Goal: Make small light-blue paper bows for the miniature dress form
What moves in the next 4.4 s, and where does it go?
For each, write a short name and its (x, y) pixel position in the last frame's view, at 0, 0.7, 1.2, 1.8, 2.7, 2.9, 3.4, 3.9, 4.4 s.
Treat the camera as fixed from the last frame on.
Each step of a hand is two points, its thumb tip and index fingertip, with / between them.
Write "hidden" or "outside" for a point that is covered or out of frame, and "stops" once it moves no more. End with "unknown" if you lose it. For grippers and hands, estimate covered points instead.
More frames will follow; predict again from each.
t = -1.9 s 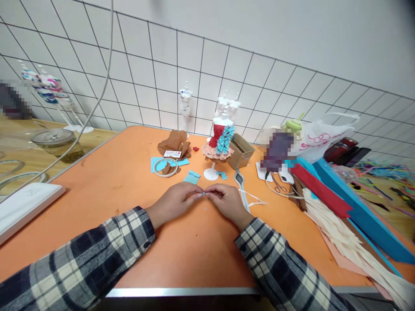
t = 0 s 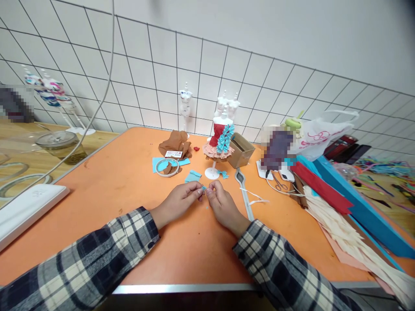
black-handled thread snips: (207, 190) (209, 189) (214, 190) (213, 194) (214, 195) (211, 191) (217, 191) (219, 193) (223, 186)
left hand: (203, 189)/(202, 198) (203, 188)/(204, 194) (201, 187)/(204, 191) (203, 189)/(205, 195) (203, 191)/(204, 197) (204, 191)/(205, 198) (206, 197)/(207, 175) (203, 185)/(209, 187) (208, 193)/(205, 196)
right hand: (208, 190)/(209, 194) (206, 191)/(209, 193) (208, 192)/(212, 190) (205, 194)/(209, 192) (205, 195)/(211, 195) (207, 192)/(211, 192) (207, 193)/(206, 193) (210, 191)/(211, 194) (214, 186)/(213, 183)

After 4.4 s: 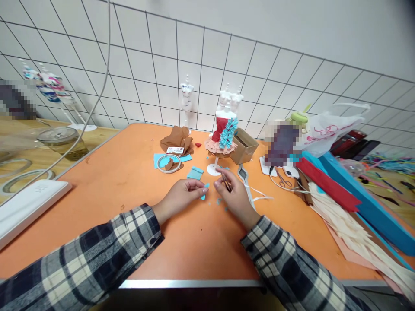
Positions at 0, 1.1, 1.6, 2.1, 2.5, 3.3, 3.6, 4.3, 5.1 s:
small light-blue paper bow piece: (205, 191) (205, 181) (208, 185) (208, 185) (208, 186) (204, 188) (205, 190) (207, 186) (205, 190)
black-handled thread snips: (226, 182) (212, 184) hidden hidden hidden (218, 187) hidden hidden hidden
right hand: (216, 182)/(215, 179) (211, 187)/(210, 189) (209, 189)/(210, 191) (209, 189)/(212, 194) (210, 190)/(213, 194) (217, 189)/(216, 181) (211, 188)/(208, 186) (208, 189)/(210, 190) (209, 189)/(212, 190)

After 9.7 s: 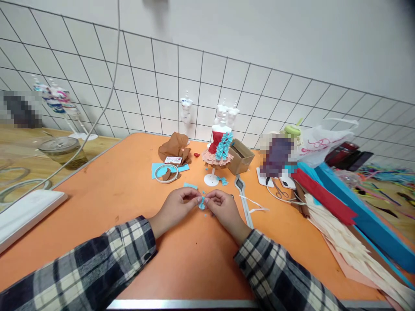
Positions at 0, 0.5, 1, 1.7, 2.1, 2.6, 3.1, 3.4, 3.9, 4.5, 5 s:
small light-blue paper bow piece: (202, 203) (203, 199) (202, 198) (198, 195) (201, 201) (196, 207) (193, 207) (196, 202) (200, 194) stops
black-handled thread snips: hidden hidden hidden (217, 195) (217, 195) (217, 194) (213, 185) (202, 191) stops
creased light-blue paper sheet: (191, 186) (191, 186) (191, 186) (231, 182) (198, 186) (194, 184) stops
left hand: (203, 198)/(202, 200) (205, 199)/(204, 204) (204, 196)/(204, 200) (201, 192)/(200, 196) (199, 200)/(202, 203) (196, 204)/(198, 208) (190, 205)/(192, 209) (187, 190)/(189, 193) (198, 194)/(199, 193) (199, 196)/(199, 198) (201, 199)/(202, 201)
right hand: (203, 199)/(206, 200) (206, 197)/(207, 199) (205, 197)/(206, 196) (240, 184)/(238, 185) (213, 189)/(208, 180) (226, 193)/(226, 190) (218, 190)/(218, 186) (205, 193)/(204, 183) (206, 195)/(204, 196) (202, 199)/(202, 200) (205, 198)/(204, 199)

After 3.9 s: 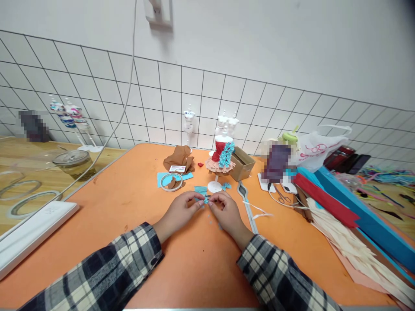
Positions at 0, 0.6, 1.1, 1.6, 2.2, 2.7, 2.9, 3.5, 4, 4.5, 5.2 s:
small light-blue paper bow piece: (206, 200) (206, 201) (208, 203) (207, 205) (207, 204) (206, 204) (204, 205) (207, 204) (208, 201) (207, 209) (209, 206)
left hand: (204, 201)/(205, 200) (206, 203)/(204, 205) (207, 206)/(208, 207) (206, 204)/(206, 205) (209, 206)/(206, 209) (210, 209)/(208, 207) (208, 210)/(206, 212) (208, 209)/(206, 209) (207, 205)/(206, 197) (209, 211)/(207, 191) (210, 210)/(207, 192)

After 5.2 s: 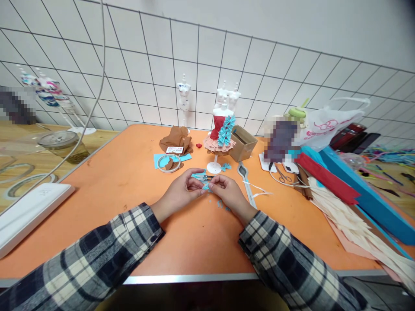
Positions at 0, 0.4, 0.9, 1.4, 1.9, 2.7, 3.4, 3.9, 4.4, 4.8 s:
small light-blue paper bow piece: (206, 187) (208, 188) (221, 177) (224, 165) stops
creased light-blue paper sheet: (199, 175) (199, 175) (199, 175) (199, 175) (199, 175) (194, 172) (185, 166) (183, 165) (184, 166) (188, 166)
left hand: (207, 190)/(205, 173) (208, 192)/(205, 173) (201, 188)/(201, 175) (204, 190)/(207, 189) (190, 169)/(191, 160) (186, 163)/(181, 173) (182, 162)/(179, 171) (180, 163)/(179, 171) (180, 163)/(177, 172) (184, 164)/(178, 170)
right hand: (208, 185)/(211, 187) (206, 189)/(207, 188) (222, 179)/(225, 175) (230, 163)/(230, 165) (211, 183)/(207, 181) (214, 195)/(211, 188) (212, 196)/(208, 191) (211, 200)/(207, 198) (207, 188)/(206, 189) (216, 171)/(214, 173)

